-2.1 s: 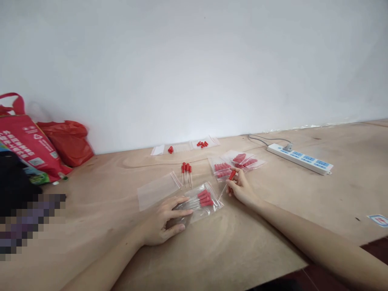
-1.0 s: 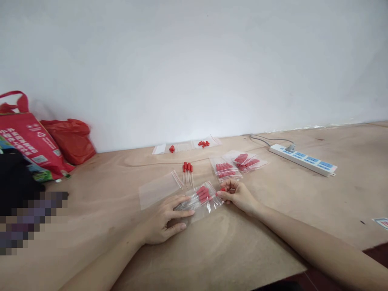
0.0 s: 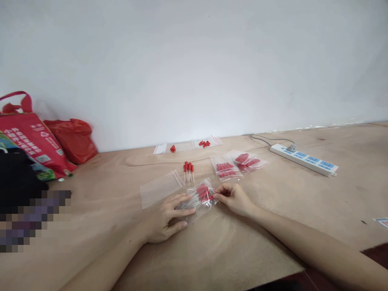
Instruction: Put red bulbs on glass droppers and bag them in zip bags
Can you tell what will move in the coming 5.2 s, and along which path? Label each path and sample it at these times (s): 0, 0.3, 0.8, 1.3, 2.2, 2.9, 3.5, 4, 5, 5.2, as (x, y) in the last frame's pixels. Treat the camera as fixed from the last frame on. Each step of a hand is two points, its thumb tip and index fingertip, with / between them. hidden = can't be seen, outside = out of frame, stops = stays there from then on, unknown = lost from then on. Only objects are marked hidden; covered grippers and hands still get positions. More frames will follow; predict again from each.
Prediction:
clear zip bag with droppers: (196, 200) (197, 201) (197, 203) (198, 202) (198, 202) (204, 207) (215, 166) (225, 168) stops
clear zip bag: (161, 189) (161, 189) (161, 189) (161, 189) (161, 189) (161, 189) (161, 188) (162, 187) (185, 208) (186, 207)
glass dropper with red bulb: (193, 173) (193, 173) (193, 173) (193, 173) (193, 173) (193, 173) (193, 173) (193, 173) (192, 173) (207, 171)
left hand: (185, 224)/(197, 212) (184, 224)/(197, 212) (184, 227)/(197, 212) (185, 232)/(196, 210) (184, 233)/(196, 209) (185, 238)/(198, 217) (172, 195)/(174, 186) (167, 196)/(167, 186) (184, 221)/(193, 213) (182, 220)/(193, 212)
right hand: (213, 196)/(215, 198) (216, 196)/(218, 200) (212, 203)/(217, 205) (211, 200)/(217, 201) (212, 200)/(215, 196) (209, 199)/(214, 193) (227, 164)/(231, 169) (232, 167)/(237, 167) (195, 160)/(195, 161) (211, 159)/(213, 159)

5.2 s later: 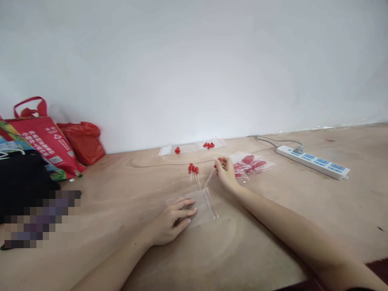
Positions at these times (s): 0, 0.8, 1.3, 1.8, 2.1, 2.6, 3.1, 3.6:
clear zip bag: (192, 209) (193, 208) (195, 206) (199, 204) (202, 205) (203, 211) stops
glass dropper with red bulb: (212, 173) (220, 189) (210, 201) (205, 205) (206, 206) (206, 209) stops
glass dropper with red bulb: (198, 175) (198, 175) (198, 175) (198, 175) (198, 175) (198, 175) (198, 176) (233, 180)
left hand: (188, 221)/(199, 213) (191, 221)/(202, 210) (191, 220)/(204, 211) (192, 220)/(203, 203) (188, 222)/(195, 204) (188, 222)/(197, 213) stops
right hand: (216, 161)/(219, 161) (226, 176)/(231, 177) (214, 204)/(218, 198) (210, 209)/(213, 204) (214, 207)/(215, 205) (213, 183)/(210, 184) (197, 176)/(194, 168) (233, 175)/(238, 166)

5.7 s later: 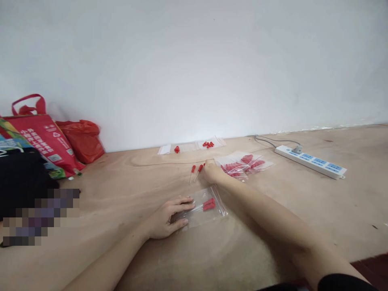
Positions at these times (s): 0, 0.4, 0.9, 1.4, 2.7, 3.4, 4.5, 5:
glass dropper with red bulb: (204, 167) (232, 176) (233, 178) (224, 184) hidden hidden hidden hidden
glass dropper with red bulb: (199, 173) (213, 179) (213, 179) (213, 179) (212, 182) (238, 182) (205, 198) hidden
left hand: (186, 222)/(196, 207) (186, 221)/(196, 207) (186, 220)/(196, 207) (187, 220)/(195, 201) (186, 220)/(196, 205) (186, 222)/(195, 206) (186, 219)/(194, 197) (187, 220)/(196, 205)
right hand: (206, 174)/(204, 166) (228, 178)/(233, 163) (233, 175)/(238, 170) (225, 180)/(229, 179) (221, 180)/(216, 181) (245, 179)/(241, 183) (208, 194)/(209, 185) (215, 189)/(211, 185)

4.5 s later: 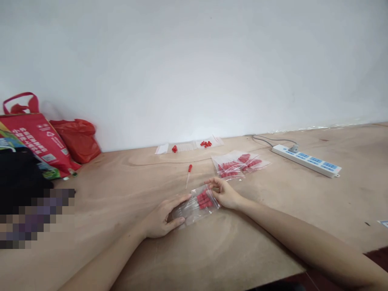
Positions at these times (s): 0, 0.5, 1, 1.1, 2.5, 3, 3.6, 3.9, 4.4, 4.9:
glass dropper with red bulb: (189, 174) (189, 174) (188, 173) (188, 177) (223, 181) (219, 185) (203, 195) hidden hidden hidden
left hand: (183, 219)/(191, 197) (183, 220)/(193, 205) (183, 222)/(193, 205) (183, 223)/(193, 206) (183, 217)/(194, 199) (182, 217)/(194, 203) (182, 217)/(195, 202) (182, 218)/(194, 202) (179, 217)/(194, 204) (178, 200)/(183, 190)
right hand: (205, 193)/(206, 185) (212, 188)/(208, 184) (186, 174)/(190, 167) (186, 174)/(188, 167) (222, 178)/(230, 173) (217, 183)/(227, 178) (210, 196)/(209, 189) (209, 195)/(209, 188) (214, 189)/(208, 183) (215, 195)/(213, 199)

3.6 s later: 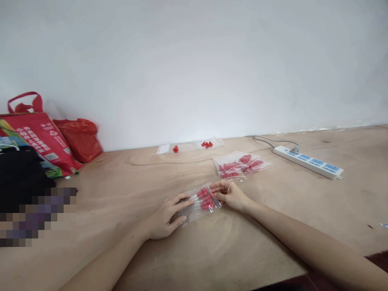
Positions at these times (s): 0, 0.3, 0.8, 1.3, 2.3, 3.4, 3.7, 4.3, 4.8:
clear zip bag: (198, 203) (198, 203) (199, 205) (198, 202) (193, 180) (193, 180) (191, 179) (188, 178) (189, 178)
left hand: (183, 217)/(196, 202) (183, 218)/(195, 202) (180, 217)/(195, 204) (178, 200)/(184, 190) (190, 200)/(192, 187) (187, 191)/(189, 193) (186, 190)/(188, 192) (191, 189)/(194, 190) (193, 190)/(194, 192)
right hand: (211, 197)/(210, 189) (209, 196)/(210, 188) (215, 189)/(209, 183) (216, 195)/(214, 199) (207, 187)/(206, 191) (206, 186)/(207, 188) (204, 187)/(202, 187) (198, 189)/(199, 189) (197, 189)/(199, 192)

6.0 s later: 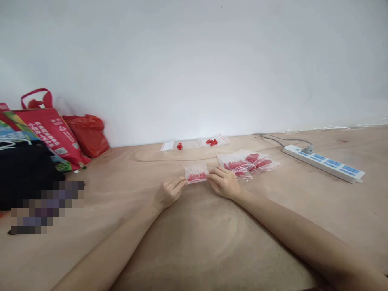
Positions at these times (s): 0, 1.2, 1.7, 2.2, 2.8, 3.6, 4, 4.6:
clear zip bag with droppers: (233, 164) (233, 164) (233, 164) (234, 166) (218, 169) (199, 173) stops
clear zip bag: (196, 174) (195, 175) (191, 173) (190, 173) (158, 177) stops
left hand: (186, 184)/(189, 184) (183, 185)/(191, 186) (177, 184)/(183, 185) (198, 192)/(200, 177) (172, 188)/(174, 180) (195, 189)/(195, 182) (189, 185)/(194, 185) (188, 184)/(191, 185)
right hand: (208, 179)/(206, 179) (206, 177)/(206, 178) (209, 178)/(213, 178) (244, 171)/(236, 163) (213, 173)/(207, 174) (209, 177)/(205, 180) (209, 182)/(204, 177) (212, 179)/(210, 180)

